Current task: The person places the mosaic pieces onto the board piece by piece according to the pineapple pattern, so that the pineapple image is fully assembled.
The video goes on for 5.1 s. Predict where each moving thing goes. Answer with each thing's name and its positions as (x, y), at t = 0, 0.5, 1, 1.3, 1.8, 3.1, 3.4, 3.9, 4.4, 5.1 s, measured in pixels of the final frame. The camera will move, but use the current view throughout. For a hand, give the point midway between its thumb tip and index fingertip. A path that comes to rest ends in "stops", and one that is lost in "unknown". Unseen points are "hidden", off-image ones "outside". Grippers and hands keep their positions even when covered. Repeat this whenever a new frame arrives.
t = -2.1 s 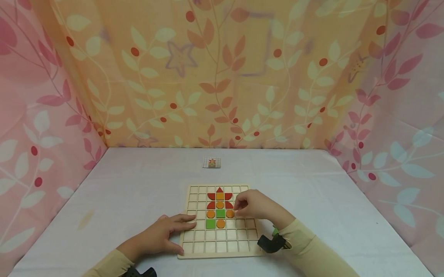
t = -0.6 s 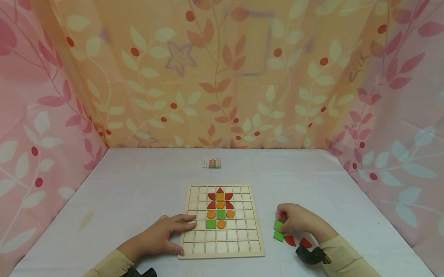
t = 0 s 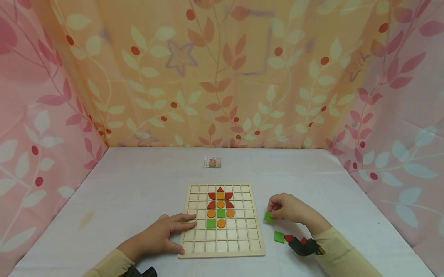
green square tile: (269, 218) (240, 217) (230, 221) stops
red quarter-circle tile: (288, 239) (288, 239) (288, 239) (288, 239) (288, 239) (288, 239) (290, 240) (289, 239) (284, 233) (245, 219)
right hand: (270, 216) (240, 215) (231, 219) (231, 221) (233, 222) (289, 237) (290, 242) (291, 242) (286, 237) (243, 219)

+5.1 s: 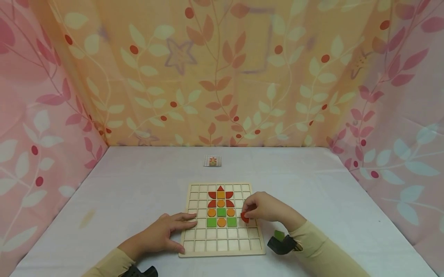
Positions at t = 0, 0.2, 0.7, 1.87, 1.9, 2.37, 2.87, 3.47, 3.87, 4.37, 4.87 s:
red quarter-circle tile: (245, 218) (232, 220) (214, 229) (212, 232) stops
right hand: (243, 218) (231, 219) (214, 227) (212, 234) (212, 234) (211, 236) (213, 238) (212, 236) (208, 235) (217, 226) (253, 215)

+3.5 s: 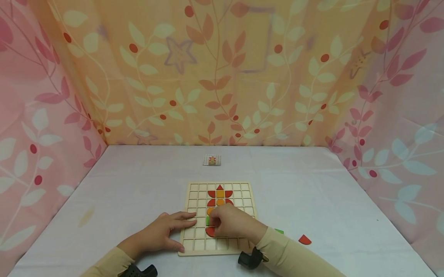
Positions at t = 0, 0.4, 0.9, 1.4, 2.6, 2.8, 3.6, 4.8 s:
green square tile: (280, 232) (280, 232) (280, 232) (280, 232) (277, 235) (274, 230) (228, 224) (221, 232)
right hand: (211, 234) (207, 234) (217, 224) (252, 214) (279, 236) (274, 229) (228, 223) (220, 233)

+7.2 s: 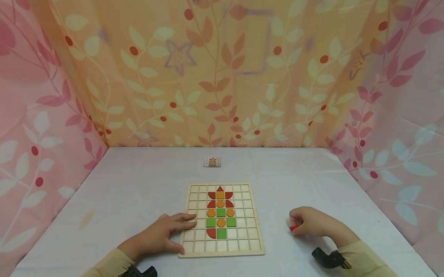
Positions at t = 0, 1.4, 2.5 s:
red quarter-circle tile: (294, 228) (232, 232) hidden
right hand: (294, 233) (231, 232) unknown

